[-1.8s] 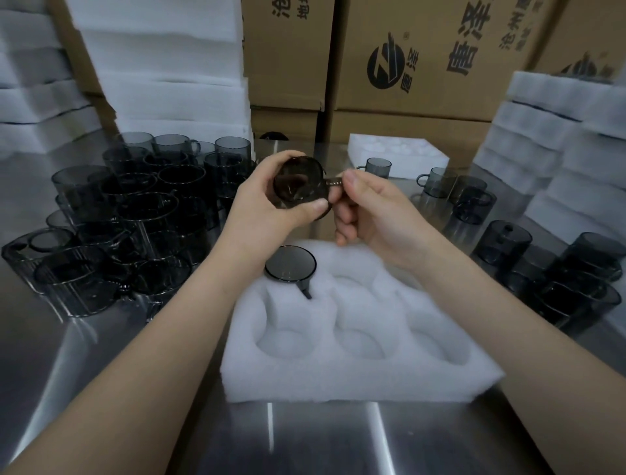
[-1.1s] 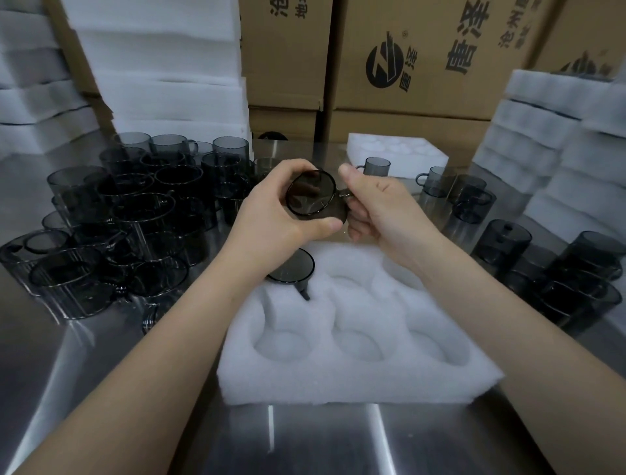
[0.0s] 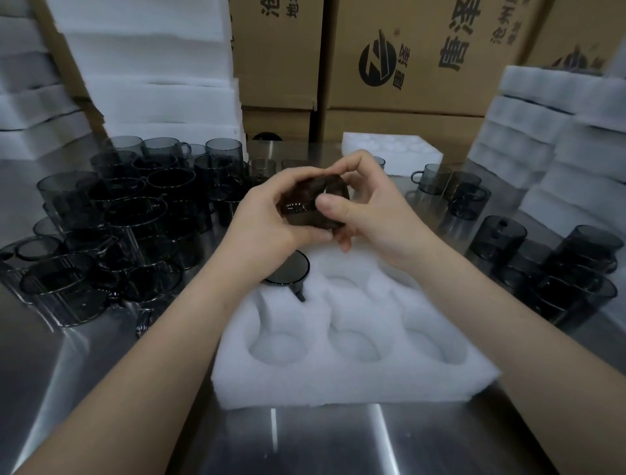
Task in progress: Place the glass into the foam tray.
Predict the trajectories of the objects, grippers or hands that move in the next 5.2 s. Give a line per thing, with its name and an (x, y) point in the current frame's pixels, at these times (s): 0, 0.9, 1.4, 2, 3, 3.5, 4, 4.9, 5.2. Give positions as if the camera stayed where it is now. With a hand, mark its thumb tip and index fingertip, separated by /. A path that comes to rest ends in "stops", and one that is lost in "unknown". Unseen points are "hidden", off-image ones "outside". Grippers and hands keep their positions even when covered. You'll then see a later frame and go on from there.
smoky glass mug with handle: (315, 202) (323, 204) (328, 198) (343, 207) (345, 200) (339, 210) (344, 186) (335, 249) (342, 265)
left hand: (332, 238)/(328, 173) (333, 237)/(327, 165) (332, 230)/(309, 148) (343, 240)/(344, 153) (343, 239)/(355, 151) (350, 230)/(343, 156) (335, 224)/(323, 176) (306, 232)/(290, 248) (305, 232)/(289, 248)
right hand: (319, 198)/(328, 178) (344, 161)/(348, 184) (301, 203)/(300, 175) (337, 159)/(313, 166) (342, 153)/(288, 182) (340, 166)/(337, 175) (346, 172)/(338, 150) (312, 258)/(312, 241) (309, 237)/(316, 250)

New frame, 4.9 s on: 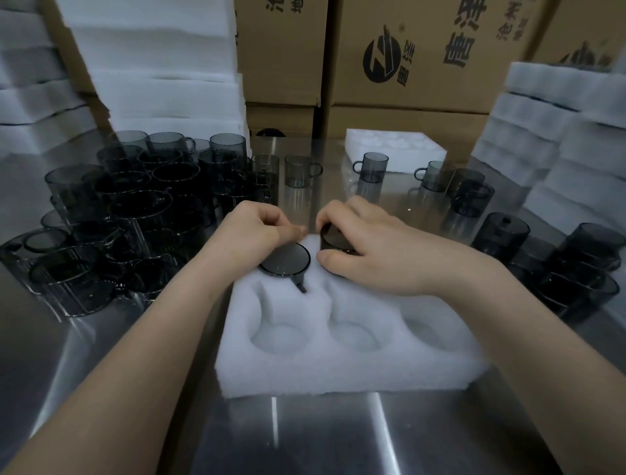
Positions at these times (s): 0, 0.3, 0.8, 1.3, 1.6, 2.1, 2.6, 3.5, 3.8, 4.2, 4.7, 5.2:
smoky glass mug with handle: (338, 243) (345, 258) (334, 260) (346, 261) stops
smoky glass mug with handle: (502, 236) (502, 236) (502, 236) (438, 214) (404, 203) (353, 186) (309, 186) (331, 198) (321, 192) (331, 204) (335, 183) (321, 186)
left hand: (309, 227)/(293, 242) (308, 227)/(292, 242) (309, 227)/(293, 242) (309, 226)/(290, 244) (308, 224)/(288, 244) (327, 222)/(310, 172) (335, 218)/(307, 128) (347, 238)/(340, 163) (339, 223)/(319, 159) (350, 241)/(341, 150) (352, 227)/(339, 167) (342, 225)/(327, 148)
right hand: (315, 252)/(315, 235) (312, 231)/(319, 244) (306, 262)/(306, 223) (437, 182)/(441, 189) (482, 226)/(479, 228) (365, 197)/(351, 167) (331, 203)/(342, 148) (355, 171)/(365, 188) (341, 207)/(340, 177) (347, 164)/(318, 177) (368, 172)/(355, 167) (350, 161)/(365, 212)

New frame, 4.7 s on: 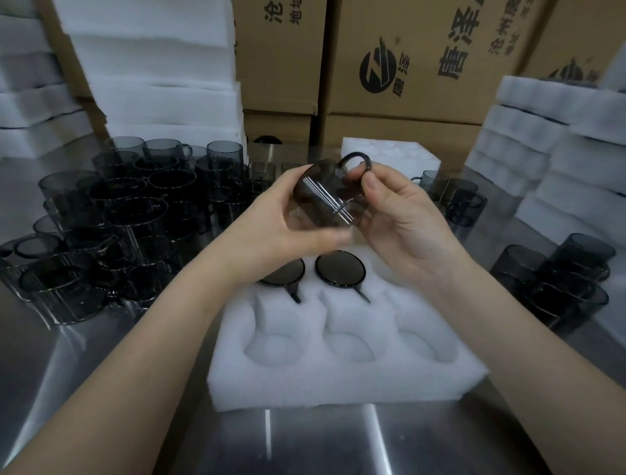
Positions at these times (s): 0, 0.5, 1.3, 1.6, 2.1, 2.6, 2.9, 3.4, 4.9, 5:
smoky glass mug with handle: (330, 194) (317, 196) (335, 214) (337, 213) (333, 205) (336, 194) (342, 203) (334, 208) (353, 221) (360, 223)
left hand: (346, 236)/(335, 177) (337, 234)/(323, 159) (328, 240)/(344, 176) (340, 247)/(348, 166) (301, 227)/(341, 143) (342, 232)/(330, 152) (336, 243)/(341, 166) (354, 228)/(350, 166) (373, 245)/(376, 155) (377, 247)/(387, 157)
right hand: (363, 182)/(350, 178) (345, 172)/(360, 222) (308, 222)/(344, 197) (354, 168)/(362, 197) (305, 223)/(320, 165) (353, 173)/(334, 155) (315, 216)/(345, 179) (353, 166)/(331, 172) (353, 164)/(295, 185) (360, 168)/(307, 186)

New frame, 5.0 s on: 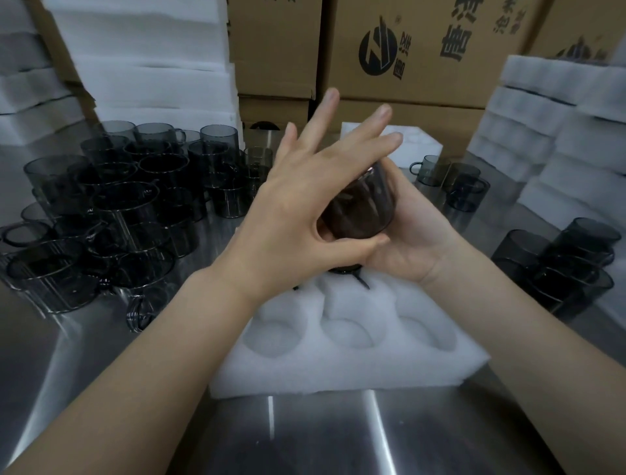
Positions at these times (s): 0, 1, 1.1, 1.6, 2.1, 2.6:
smoky glass mug with handle: (358, 202) (356, 176) (356, 185) (400, 237) (399, 234) (393, 245)
left hand: (376, 231)/(387, 134) (361, 221)/(329, 121) (364, 228)/(328, 120) (328, 231)/(321, 234) (330, 230)/(320, 235) (331, 218)/(318, 235)
right hand: (359, 147)/(303, 167) (378, 132)/(329, 155) (363, 169)/(342, 154) (367, 226)/(382, 207) (361, 239)/(374, 232) (366, 235)/(359, 211)

